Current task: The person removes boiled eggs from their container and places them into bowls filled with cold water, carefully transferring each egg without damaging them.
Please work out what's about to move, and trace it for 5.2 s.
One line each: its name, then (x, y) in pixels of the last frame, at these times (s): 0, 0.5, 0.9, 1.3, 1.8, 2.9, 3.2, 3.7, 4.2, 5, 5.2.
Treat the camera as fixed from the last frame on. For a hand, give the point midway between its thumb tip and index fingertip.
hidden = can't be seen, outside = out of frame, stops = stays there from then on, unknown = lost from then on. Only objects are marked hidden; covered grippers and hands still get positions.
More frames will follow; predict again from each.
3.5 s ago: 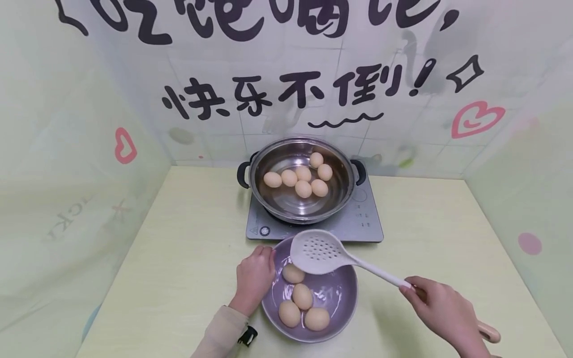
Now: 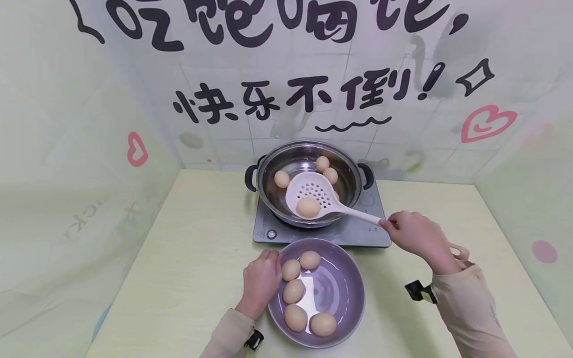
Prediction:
white slotted spoon with wooden handle tip: (344, 209) (354, 236) (367, 269) (373, 277) (373, 271) (340, 184) (336, 189) (328, 204) (329, 209) (336, 207) (342, 207)
brown egg: (308, 207) (317, 238) (334, 277) (342, 287) (321, 280) stops
brown egg: (311, 187) (311, 187) (311, 187) (311, 187) (311, 187) (311, 187) (311, 187) (290, 212) (296, 211) (298, 206) (303, 205)
right hand: (377, 229) (400, 260) (413, 293) (414, 298) (417, 290) (364, 201) (362, 207) (358, 222) (361, 226) (369, 225) (377, 227)

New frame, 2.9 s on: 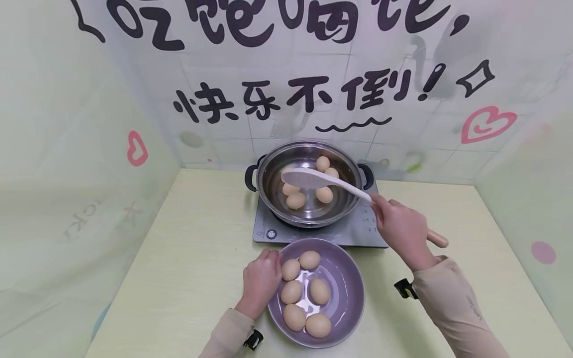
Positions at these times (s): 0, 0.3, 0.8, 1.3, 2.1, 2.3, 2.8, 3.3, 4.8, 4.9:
white slotted spoon with wooden handle tip: (340, 184) (336, 189) (328, 205) (329, 209) (336, 208) (342, 207) (355, 241) (361, 278) (351, 175) (349, 176)
brown egg: (295, 200) (295, 200) (290, 212) (296, 211) (298, 206) (303, 205) (315, 244) (319, 286) (304, 290) (304, 290)
right hand: (364, 201) (362, 207) (357, 222) (361, 226) (369, 225) (377, 227) (397, 264) (400, 301) (379, 192) (376, 192)

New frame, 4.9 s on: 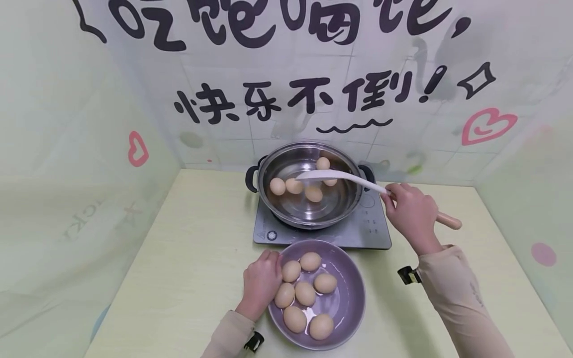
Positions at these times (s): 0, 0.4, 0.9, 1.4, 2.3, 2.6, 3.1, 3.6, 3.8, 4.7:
white slotted spoon with wooden handle tip: (350, 177) (347, 188) (349, 206) (340, 207) (342, 212) (354, 217) (366, 261) (359, 263) (356, 259) (337, 171)
brown egg: (313, 194) (314, 200) (320, 215) (306, 214) (306, 208) (317, 215) (329, 264) (325, 282) (332, 280) (332, 280)
right hand: (377, 193) (375, 201) (377, 219) (370, 224) (374, 230) (392, 242) (405, 288) (394, 291) (395, 288) (362, 191)

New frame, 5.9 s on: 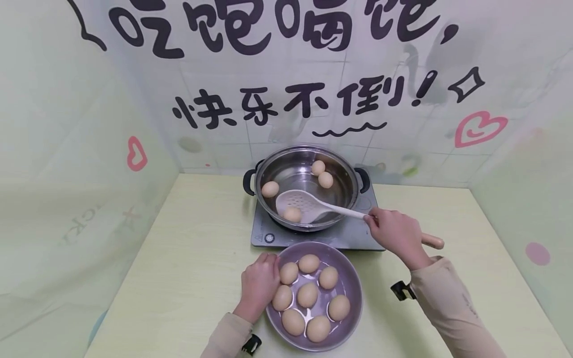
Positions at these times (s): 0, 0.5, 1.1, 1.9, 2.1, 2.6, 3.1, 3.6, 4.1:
white slotted spoon with wooden handle tip: (330, 208) (329, 210) (347, 220) (364, 280) (361, 277) (358, 233) (351, 165) (343, 176) (334, 197)
brown egg: (292, 214) (297, 213) (316, 222) (330, 293) (315, 305) stops
brown egg: (325, 180) (325, 180) (325, 180) (325, 180) (325, 180) (325, 180) (325, 180) (305, 183) (295, 211)
right hand: (360, 222) (358, 222) (384, 238) (403, 302) (399, 300) (402, 260) (375, 189) (366, 192) (361, 212)

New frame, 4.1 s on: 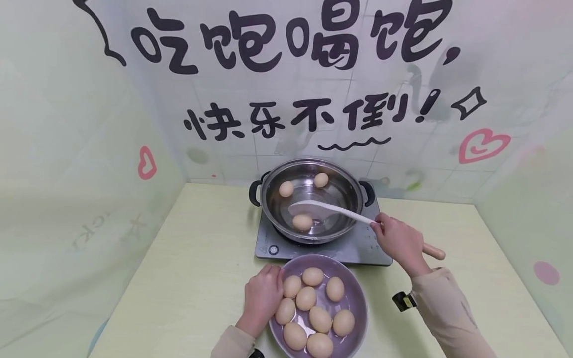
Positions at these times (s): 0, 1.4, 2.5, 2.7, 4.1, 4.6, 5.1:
white slotted spoon with wooden handle tip: (339, 210) (335, 224) (363, 278) (363, 273) (341, 217) (339, 224) (337, 223)
brown egg: (303, 223) (308, 223) (332, 308) stops
brown egg: (286, 189) (286, 189) (286, 189) (286, 189) (317, 229) (308, 227) (304, 224)
right hand: (366, 225) (368, 242) (401, 301) (403, 297) (370, 230) (370, 238) (369, 237)

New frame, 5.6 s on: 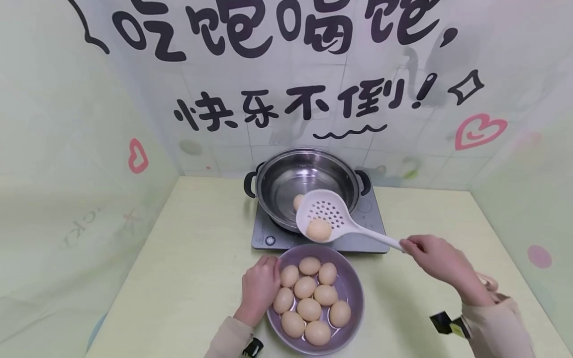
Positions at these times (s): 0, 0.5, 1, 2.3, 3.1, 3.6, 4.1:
white slotted spoon with wooden handle tip: (355, 228) (376, 265) (366, 233) (334, 214) (356, 255) (353, 268) (389, 226)
brown egg: (319, 230) (338, 272) (342, 287) stops
brown egg: (298, 202) (298, 202) (298, 202) (304, 218) (320, 263) (320, 280) (319, 277)
right hand: (394, 248) (415, 290) (411, 261) (367, 225) (397, 276) (395, 286) (400, 269)

